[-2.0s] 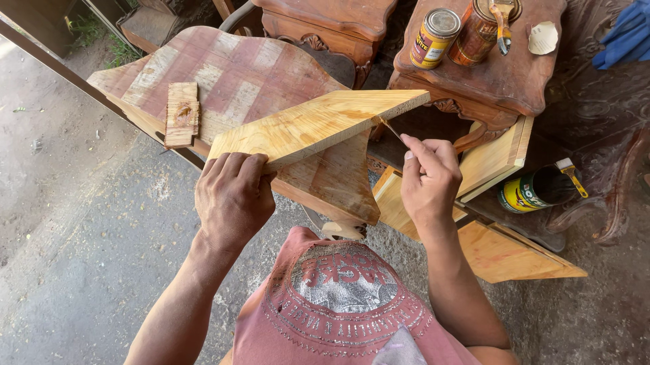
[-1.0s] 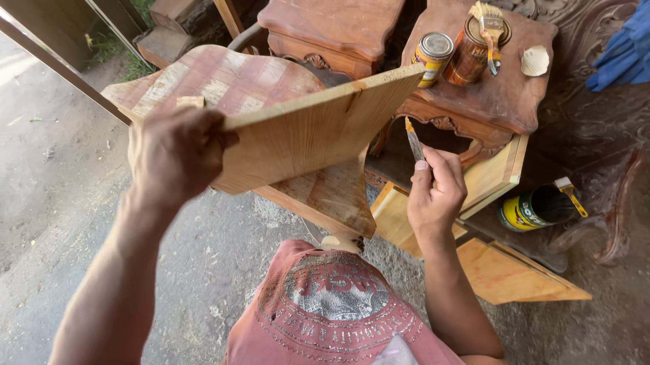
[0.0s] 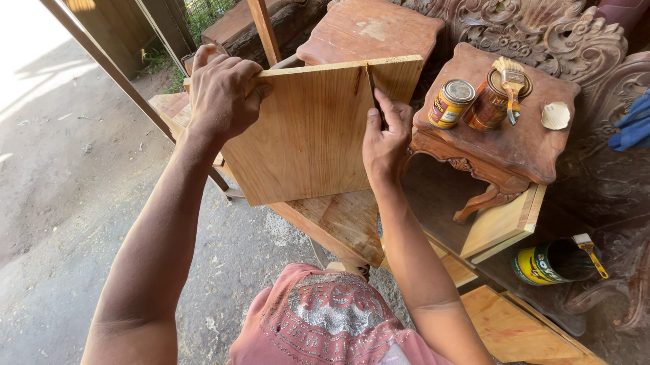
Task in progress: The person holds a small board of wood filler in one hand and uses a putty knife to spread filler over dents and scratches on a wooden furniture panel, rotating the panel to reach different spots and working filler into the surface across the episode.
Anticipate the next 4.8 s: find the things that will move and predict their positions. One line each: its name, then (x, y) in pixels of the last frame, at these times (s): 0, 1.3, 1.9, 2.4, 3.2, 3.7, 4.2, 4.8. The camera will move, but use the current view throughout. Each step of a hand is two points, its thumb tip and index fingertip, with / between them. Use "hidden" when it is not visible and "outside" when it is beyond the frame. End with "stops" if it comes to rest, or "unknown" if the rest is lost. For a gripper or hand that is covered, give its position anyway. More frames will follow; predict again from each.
light wooden furniture panel: (305, 132) (305, 132) (305, 133) (313, 133) (317, 136) (317, 138) (319, 137) (319, 131)
narrow putty knife: (377, 99) (380, 95) (386, 88) (391, 87) (408, 100) (405, 95) (407, 85) (391, 106)
left hand: (267, 88)/(259, 79) (258, 88)/(251, 81) (264, 91)/(254, 84) (270, 94)/(261, 88) (275, 100)/(266, 93) (284, 102)/(272, 100) (286, 100)/(273, 96) (276, 96)/(267, 90)
right hand: (373, 113)/(376, 93) (391, 102)/(380, 90) (391, 104)/(389, 85) (402, 103)/(394, 87) (426, 115)/(415, 100) (424, 107)/(411, 95) (423, 97)/(413, 88) (401, 111)/(389, 100)

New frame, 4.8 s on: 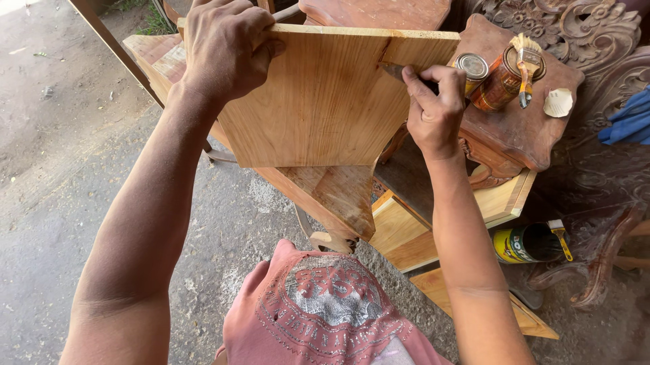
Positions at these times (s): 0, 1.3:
narrow putty knife: (404, 74) (397, 62)
left hand: (272, 49)/(262, 39) (260, 40)/(251, 32)

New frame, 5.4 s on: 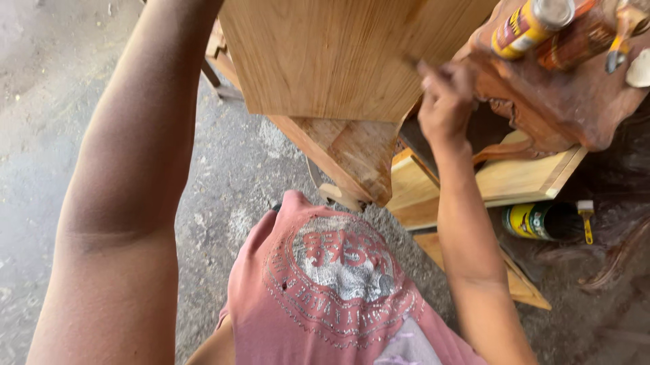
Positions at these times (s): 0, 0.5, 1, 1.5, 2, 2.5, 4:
light wooden furniture panel: hidden hidden (346, 23) outside (362, 10) (375, 20) (379, 31)
narrow putty knife: (417, 66) (447, 12) (417, 30) (400, 174) (382, 227) (372, 199) (282, 29)
small board with wood filler: (215, 43) (215, 43) (215, 43) (215, 43) (215, 43) (215, 43) (272, 21)
right hand: (431, 77)/(422, 60) (453, 42)/(447, 19) (427, 48)/(416, 30) (405, 177)/(405, 175) (381, 232)/(386, 232) (368, 205)/(374, 204) (294, 48)/(283, 19)

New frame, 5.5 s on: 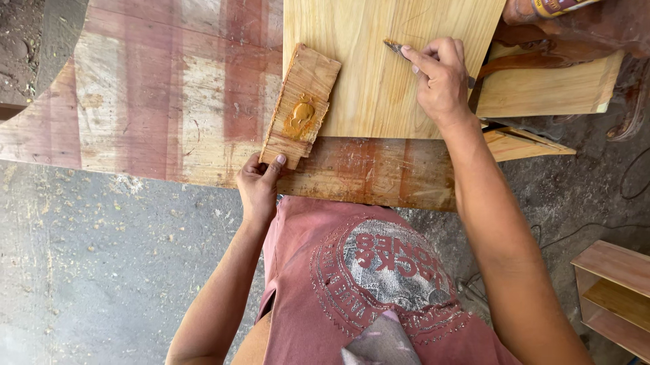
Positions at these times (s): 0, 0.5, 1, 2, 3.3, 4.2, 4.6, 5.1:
narrow putty knife: (404, 52) (400, 71) (402, 53) (404, 45) (387, 88) (324, 131) (332, 131) (341, 172)
small board with wood filler: (302, 106) (303, 112) (303, 112) (302, 107) (299, 109) (302, 107) (292, 104) (293, 179)
left hand: (281, 157)/(282, 156) (283, 160)/(283, 160) (284, 159)/(283, 160) (281, 156)/(281, 157) (275, 157)/(276, 156) (280, 155)/(280, 156) (283, 154)/(261, 138) (289, 202)/(275, 195)
right hand: (415, 65)/(401, 52) (413, 74)/(401, 65) (411, 71)/(399, 61) (418, 54)/(406, 42) (398, 106)/(389, 92) (337, 138)/(324, 127) (347, 139)/(339, 131) (349, 171)/(338, 167)

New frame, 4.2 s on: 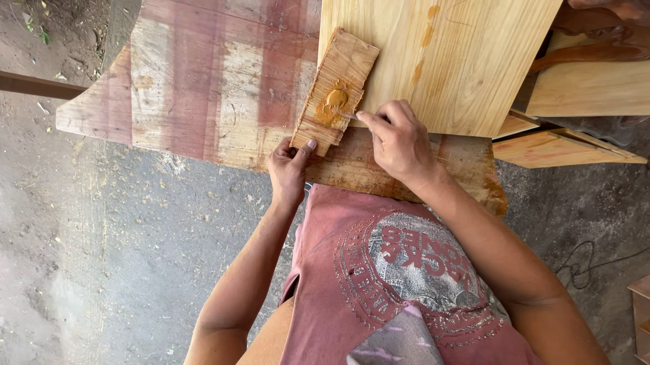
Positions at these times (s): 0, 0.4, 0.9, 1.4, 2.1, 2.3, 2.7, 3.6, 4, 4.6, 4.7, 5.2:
narrow putty knife: (357, 117) (367, 117) (373, 161) (396, 189) (461, 184) (454, 155) (414, 101) (417, 80) (401, 123) (404, 98) (405, 92) (404, 106)
small board with wood filler: (336, 91) (329, 85) (319, 146) (341, 237) (317, 215) (315, 209) (323, 193) (332, 166) (336, 166) (337, 163) (336, 163) (341, 161)
left hand: (312, 141)/(312, 142) (315, 140)/(295, 123) (317, 189)/(304, 180) (337, 270)/(330, 261) (302, 243)/(297, 235) (301, 245)/(294, 238) (311, 233)/(300, 226) (321, 198)/(310, 193) (325, 194)/(314, 190) (326, 192)/(315, 190) (326, 191)/(315, 190) (333, 191)/(320, 190)
right hand: (371, 125)/(358, 113) (381, 126)/(374, 117) (381, 160)/(369, 155) (403, 188)/(391, 185) (468, 189)/(466, 176) (463, 164)/(460, 151) (424, 112)/(418, 99) (426, 85)/(420, 80) (413, 125)/(403, 122) (418, 104)/(403, 102) stops

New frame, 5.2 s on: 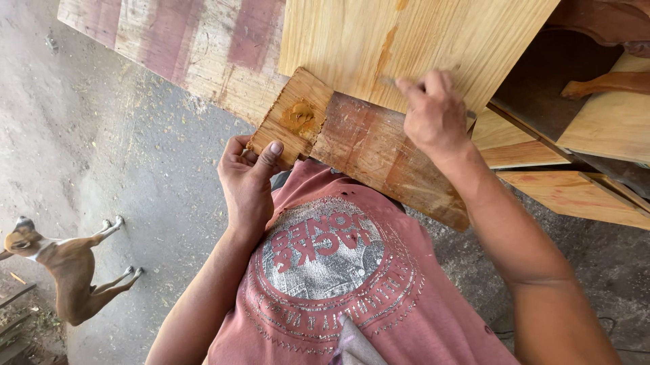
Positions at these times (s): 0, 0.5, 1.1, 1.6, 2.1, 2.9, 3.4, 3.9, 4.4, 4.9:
narrow putty knife: (398, 83) (405, 62) (392, 95) (391, 94) (384, 91) (384, 98) (397, 74) (402, 77) (400, 76) (406, 50)
right hand: (414, 80)/(400, 75) (416, 71)/(399, 70) (406, 95)/(393, 90) (402, 111)/(390, 98) (403, 98)/(390, 95) (402, 103)/(388, 100) (410, 82)/(399, 78) (412, 97)/(398, 90) (403, 88)/(391, 84) (420, 59)/(407, 51)

